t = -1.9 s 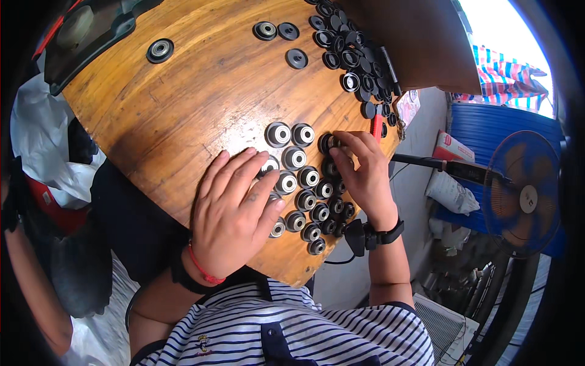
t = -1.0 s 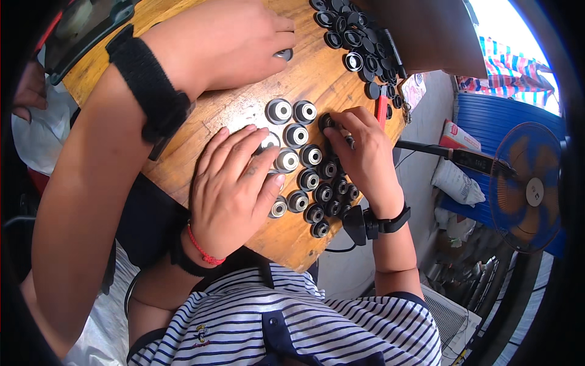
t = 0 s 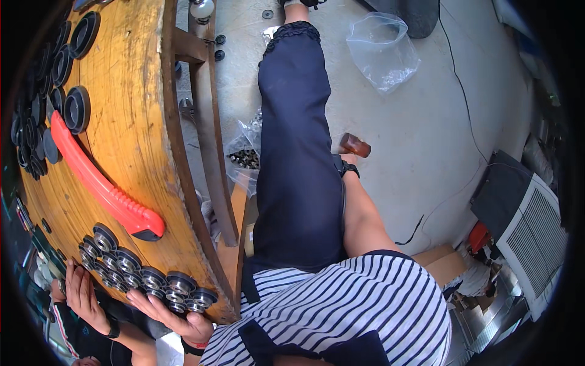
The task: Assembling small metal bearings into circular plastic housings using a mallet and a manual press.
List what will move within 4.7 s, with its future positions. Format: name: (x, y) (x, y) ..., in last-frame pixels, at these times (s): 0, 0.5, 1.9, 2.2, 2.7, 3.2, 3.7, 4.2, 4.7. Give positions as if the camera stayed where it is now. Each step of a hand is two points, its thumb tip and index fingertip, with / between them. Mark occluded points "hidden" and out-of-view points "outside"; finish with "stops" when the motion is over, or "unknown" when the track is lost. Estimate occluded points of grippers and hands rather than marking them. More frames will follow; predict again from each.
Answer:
amber-headed mallet: (355, 146) (373, 95) (287, 331) (300, 300) (290, 298) (281, 303) (295, 330) (286, 324) (262, 293)
bearing in black housing: hidden (155, 287) hidden (118, 274) (64, 265) stops
bearing in black housing: hidden (162, 272) (162, 272) (162, 272) (219, 310) (160, 301) (113, 287) (78, 272) (78, 272)
bearing in black housing: (135, 288) (135, 288) (135, 288) (135, 288) (135, 288) (135, 288) (135, 288) (208, 326) (158, 311)
left hand: (147, 310)/(115, 287) (228, 293)/(210, 281) (229, 312)/(207, 311) (149, 300)/(128, 296) (234, 310)/(198, 311) (240, 313)/(181, 311) (162, 297)/(139, 293) (241, 307)/(184, 316) (236, 311)/(177, 315)
right hand: (338, 154)/(345, 153) (368, 124)/(381, 119) (289, 350)/(294, 314) (301, 326)/(302, 294) (287, 333)/(286, 321) (285, 336)/(278, 327) (293, 345)/(298, 315) (272, 345)/(277, 334) (268, 330)/(272, 311)

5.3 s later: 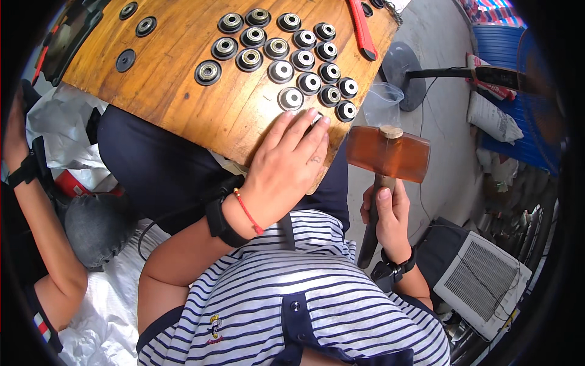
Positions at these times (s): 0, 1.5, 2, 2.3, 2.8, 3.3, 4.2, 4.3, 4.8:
amber-headed mallet: (388, 155) (361, 159) (368, 171) (331, 182) (397, 148) (370, 166) (390, 143) (395, 131) (406, 132)
bearing in black housing: (315, 119) (222, 92) (222, 92) (222, 92) (223, 96) (163, 67) stops
bearing in black housing: (346, 111) hidden (293, 157) (243, 105) (171, 38) stops
bearing in black housing: (291, 99) (291, 99) (291, 99) (291, 99) (291, 99) (296, 115) (307, 149) (292, 135) (211, 68)
left hand: (317, 167)/(325, 141) (307, 173)/(312, 143) (299, 184)/(275, 122) (301, 181)/(287, 122) (229, 111)/(229, 85) (299, 169)/(312, 139) (309, 169)/(311, 129) (306, 165)/(312, 138) (332, 159)/(335, 118)
right hand: (383, 189)/(373, 175) (360, 188)/(369, 168) (363, 215)/(367, 179) (343, 207)/(350, 181) (389, 181)/(374, 173) (362, 202)/(363, 191) (373, 178)/(367, 163) (383, 165)/(376, 150) (389, 168)/(388, 151)

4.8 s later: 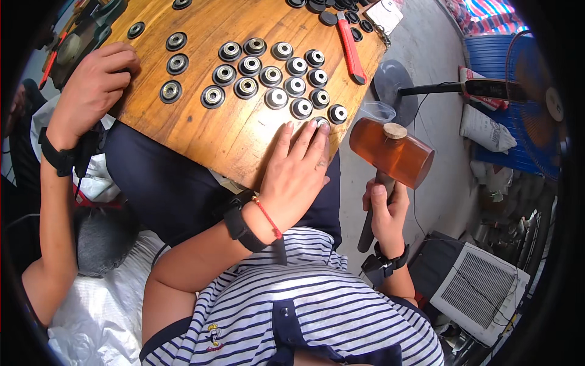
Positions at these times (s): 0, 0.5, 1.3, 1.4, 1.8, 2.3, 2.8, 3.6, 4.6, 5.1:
amber-headed mallet: (391, 153) (325, 185) (392, 163) (392, 159) (381, 151) (373, 159) (235, 111) (484, 185) (372, 171) (336, 187)
bearing in black housing: (213, 97) (213, 97) (213, 97) (213, 97) (216, 93) (170, 55) stops
bearing in black housing: (320, 124) (312, 140) (295, 171) (293, 175) (219, 120) (144, 68) stops
bearing in black housing: (246, 87) (246, 87) (246, 87) (246, 87) (246, 87) (246, 87) (246, 87) (246, 87) (309, 174) (296, 162)
left hand: (323, 180)/(325, 142) (299, 201)/(283, 153) (300, 190)/(309, 164) (287, 184)/(294, 162) (224, 130)/(218, 108) (220, 109)/(212, 76) (229, 181)/(184, 120) (214, 195)/(216, 169) (304, 196)/(305, 157) (307, 202)/(302, 137)
right hand: (375, 186)/(375, 171) (339, 216)/(346, 195) (375, 192)/(369, 181) (376, 186)/(370, 176) (366, 177)/(362, 166) (353, 187)/(354, 176) (322, 218)/(331, 197) (402, 200)/(386, 178) (369, 209)/(367, 191) (354, 231)/(361, 198)

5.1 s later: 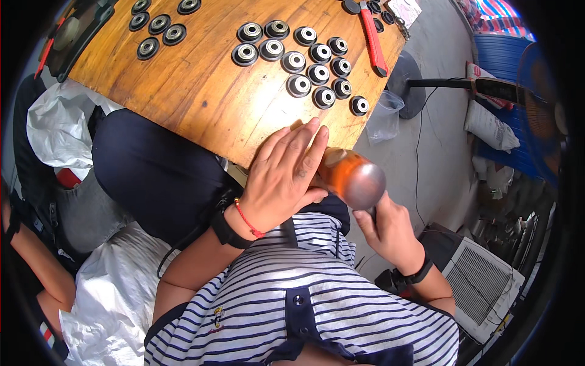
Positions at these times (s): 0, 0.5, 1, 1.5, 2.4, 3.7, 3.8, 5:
amber-headed mallet: (351, 178) (394, 93) (384, 175) (338, 167) (382, 165) (394, 156) (395, 156) (390, 175)
bearing in black housing: (314, 152) (300, 140) (171, 35) stops
bearing in black housing: (359, 106) (358, 105) (315, 161) (262, 124) (153, 60) stops
bearing in black housing: (245, 54) (245, 54) (245, 54) (245, 54) (298, 127) hidden hidden hidden
left hand: (319, 192)/(321, 125) (301, 157)/(304, 129) (313, 182)/(310, 127) (312, 184)/(301, 121) (292, 162)/(297, 124) (298, 148)/(310, 121) (300, 145)/(312, 118) (309, 186)/(294, 126)
right hand: (368, 223)/(376, 190) (391, 134)/(402, 113) (367, 212)/(370, 190) (350, 206)/(355, 177) (375, 202)/(366, 184) (392, 191)/(376, 172) (392, 191)/(376, 173) (371, 210)/(371, 186)

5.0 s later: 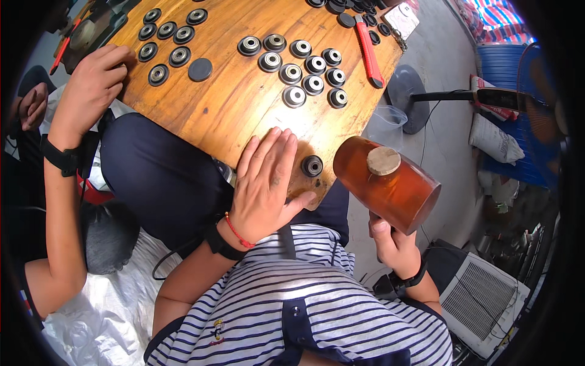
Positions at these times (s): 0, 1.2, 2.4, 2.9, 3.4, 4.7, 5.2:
amber-headed mallet: (387, 184) (383, 151) (378, 151) (377, 167) (415, 200) (391, 172) (384, 165)
bearing in black housing: (312, 166) (215, 86) (208, 22) stops
bearing in black housing: (293, 96) (293, 96) (293, 96) (315, 171) (317, 176) (327, 165) (308, 163)
bearing in black housing: (270, 61) (270, 61) hidden (286, 167) (294, 168) hidden hidden
bearing in black housing: (291, 73) (291, 73) (301, 89) (295, 114) stops
bearing in black housing: (250, 46) (250, 46) (263, 62) (283, 92) stops
bearing in black housing: (274, 42) (274, 42) (294, 65) (307, 91) stops
left hand: (307, 195)/(292, 135) (204, 87)/(210, 65) (302, 117)/(294, 69) (312, 219)/(317, 175) (292, 186)/(292, 152) (308, 202)/(321, 172) (303, 179)/(311, 161)
right hand: (366, 219)/(367, 196) (379, 181)/(368, 167) (371, 183)/(364, 162) (374, 201)/(366, 185) (385, 240)/(383, 212) (386, 207)/(376, 188) (379, 195)/(371, 175)

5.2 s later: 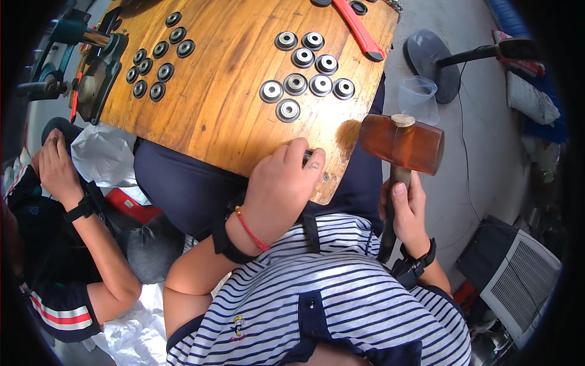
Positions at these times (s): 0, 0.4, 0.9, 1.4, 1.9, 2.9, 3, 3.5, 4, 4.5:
amber-headed mallet: (401, 145) (389, 144) (360, 181) (357, 152) (393, 150) (384, 149) (414, 141) (404, 148) (393, 164) (460, 193)
bearing in black housing: (308, 157) (195, 94) stops
bearing in black housing: (288, 110) (291, 105) (297, 138) (303, 173) (225, 110) stops
bearing in black housing: (271, 91) (271, 91) (271, 91) (271, 91) (287, 113) (322, 163) (313, 150) (265, 88) (223, 41) hidden
bearing in black housing: (295, 83) (295, 83) (295, 83) (295, 83) (295, 83) (295, 83) (295, 83) (295, 83) (305, 126) (314, 169)
left hand: (312, 173)/(317, 153) (295, 135)/(298, 103) (321, 186)/(286, 135) (323, 184)/(300, 131) (287, 129)/(278, 89) (325, 173)/(319, 130) (320, 165)/(325, 135) (309, 152)/(317, 133) (314, 193)/(319, 156) (322, 194)/(293, 143)
right hand: (397, 180)/(391, 157) (386, 183)/(379, 165) (369, 218)/(371, 189) (361, 196)/(369, 174) (391, 193)/(381, 173) (377, 195)/(375, 176) (402, 185)/(391, 169) (398, 187)/(388, 175) (390, 204)/(387, 185) (386, 230)/(387, 195)

